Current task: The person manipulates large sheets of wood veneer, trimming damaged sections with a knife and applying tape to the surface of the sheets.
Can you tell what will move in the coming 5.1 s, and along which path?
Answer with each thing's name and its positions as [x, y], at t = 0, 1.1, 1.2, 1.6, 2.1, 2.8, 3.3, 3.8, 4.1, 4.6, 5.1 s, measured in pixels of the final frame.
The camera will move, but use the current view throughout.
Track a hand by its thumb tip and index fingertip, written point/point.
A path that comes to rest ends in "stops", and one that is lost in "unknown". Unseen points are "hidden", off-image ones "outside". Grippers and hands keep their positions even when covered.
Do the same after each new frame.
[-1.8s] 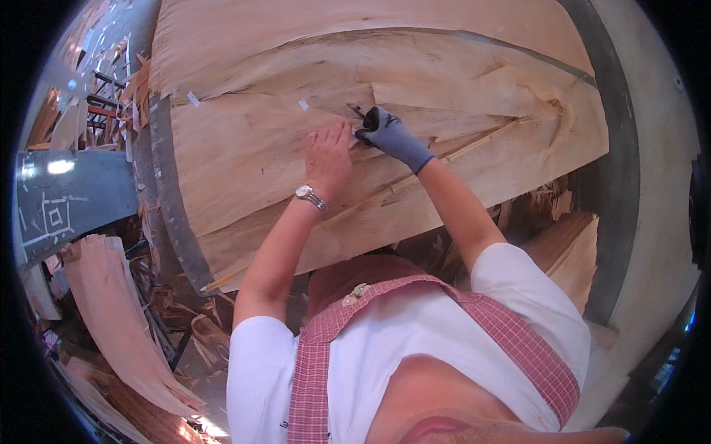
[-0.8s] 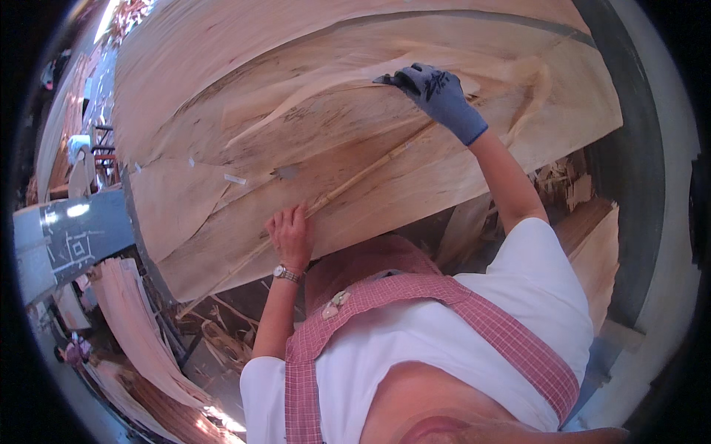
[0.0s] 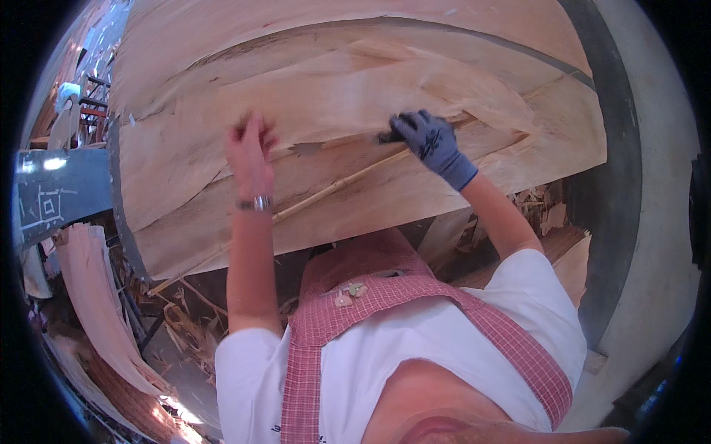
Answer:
small utility knife: [388, 138] [425, 61] [427, 62] [460, 36] [372, 116] [389, 77] [401, 61] [370, 135] [366, 160] [345, 116] [322, 101]
long veneer piece with curled end: [333, 102] [364, 91] [369, 87] [373, 53] [319, 125] [318, 118] [319, 121] [306, 120] [301, 146] [286, 146] [291, 153]
left hand: [257, 116]/[253, 116] [286, 84]/[297, 79] [291, 73]/[291, 68] [278, 25]/[272, 26] [241, 158]/[246, 162] [233, 125]/[235, 125] [247, 138]/[249, 145] [237, 125]/[239, 131] [233, 158]/[234, 163] [330, 136]/[286, 129] [266, 155]/[233, 155]
right hand: [402, 138]/[397, 122] [418, 83]/[414, 51] [431, 89]/[423, 68] [466, 56]/[462, 53] [382, 124]/[365, 92] [395, 77]/[389, 58] [402, 62]/[403, 46] [380, 131]/[371, 117] [377, 153]/[366, 141] [346, 129]/[344, 89] [329, 118]/[320, 105]

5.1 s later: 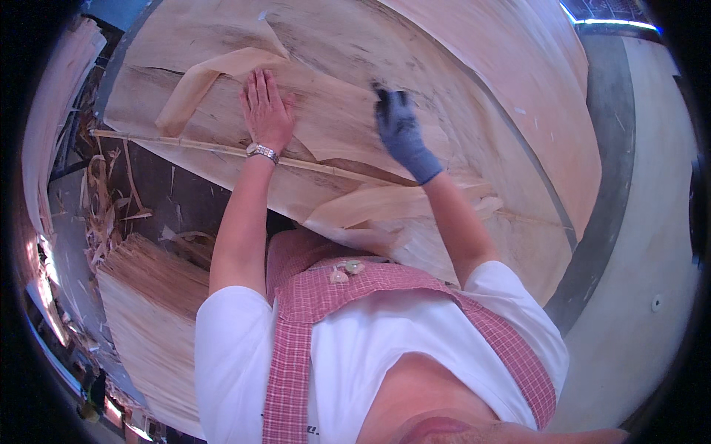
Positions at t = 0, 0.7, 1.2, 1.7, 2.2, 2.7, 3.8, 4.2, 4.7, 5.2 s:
small utility knife: [380, 92] [314, 129] [369, 141] [387, 105] [338, 93] [430, 161] [422, 186] [363, 95] [371, 94] [376, 90]
long veneer piece with curled end: [314, 111] [299, 97] [307, 104] [314, 103] [314, 111] [337, 119] [306, 86] [300, 82] [277, 171] hidden
left hand: [292, 94]/[268, 69] [284, 89]/[264, 70] [300, 94]/[260, 68] [309, 93]/[261, 64] [308, 97]/[265, 59] [306, 94]/[268, 58] [303, 93]/[284, 55] [290, 86]/[286, 62] [268, 170]/[269, 166] [348, 236]/[334, 198]
right hand: [373, 110]/[376, 94] [323, 145]/[329, 134] [387, 149]/[386, 141] [398, 115]/[400, 110] [351, 101]/[352, 92] [433, 170]/[438, 161] [425, 194]/[426, 187] [363, 108]/[362, 109] [368, 105]/[370, 105] [366, 111]/[368, 104]

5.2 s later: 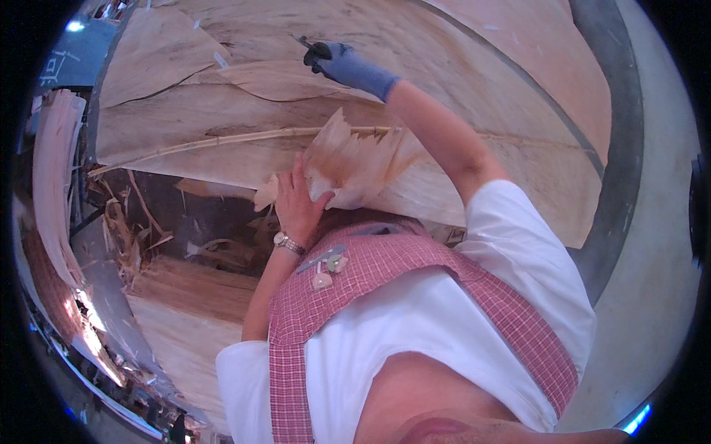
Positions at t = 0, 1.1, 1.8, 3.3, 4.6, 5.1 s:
small utility knife: [309, 46] [390, 107] [337, 85] [531, 114] [519, 93] [458, 16]
ragged split veneer piece: [350, 166] [257, 102] [241, 101] [554, 143] [413, 75] outside
left hand: [327, 194]/[301, 159] [216, 136]/[216, 128] [115, 64]/[121, 55] [207, 222]/[207, 221] [410, 75]/[415, 84] outside
right hand: [304, 67]/[310, 62] [372, 141]/[376, 108] [332, 125]/[327, 121] [521, 110]/[536, 120] [515, 104]/[523, 89] [461, 35]/[463, 43]

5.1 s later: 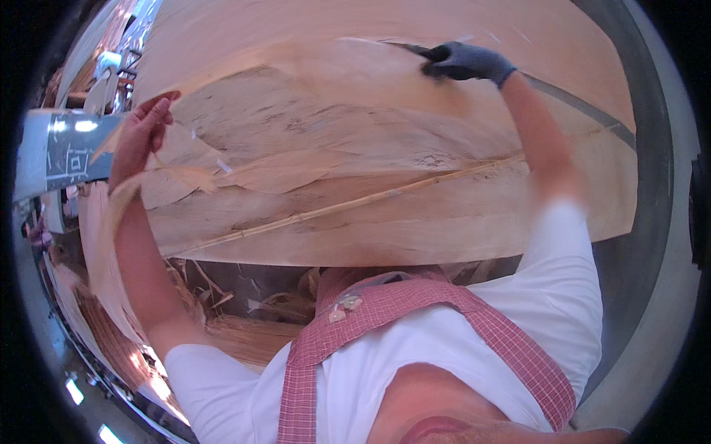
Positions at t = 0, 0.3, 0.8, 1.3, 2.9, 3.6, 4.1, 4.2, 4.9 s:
small utility knife: [416, 50] [343, 87] [345, 86] [283, 124] [375, 91] [338, 99] [360, 85] [355, 82] [122, 173]
ragged split veneer piece: [300, 58] [250, 116] [261, 114] [256, 114] [273, 105] [249, 126] [169, 309] [165, 325] hidden
left hand: [164, 100]/[175, 97] [138, 154]/[132, 153] [299, 134]/[289, 129] [273, 134]/[268, 122] [299, 127]/[270, 90] [271, 131]/[271, 118] [171, 351]/[167, 350] [148, 312]/[145, 309] [76, 224]/[81, 212]
right hand: [426, 72]/[433, 77] [348, 105]/[362, 98] [346, 101]/[358, 92] [295, 134]/[296, 123] [382, 105]/[386, 96] [347, 108]/[353, 110] [355, 103]/[363, 111] [358, 95]/[365, 103] unknown

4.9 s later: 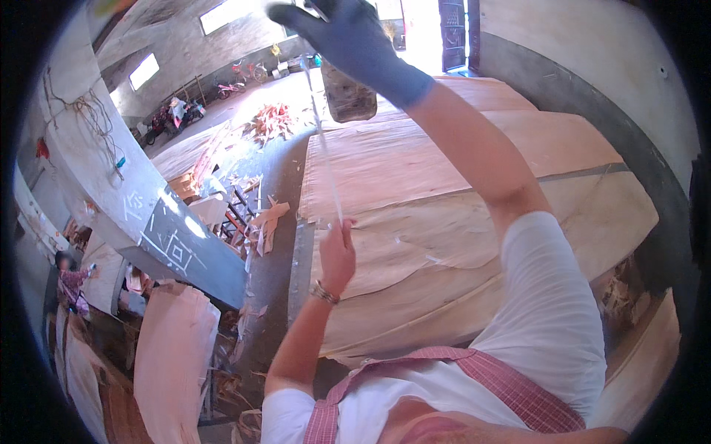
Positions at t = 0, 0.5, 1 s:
small utility knife: [433, 199] [299, 196] [284, 280]
strip of white tape: [328, 161] [268, 159] [280, 281]
left hand: [352, 226]/[352, 224] [271, 178]/[310, 170] [274, 277]/[278, 280]
right hand: [291, 19]/[322, 2] [279, 203]/[281, 198] [268, 285]/[281, 262]

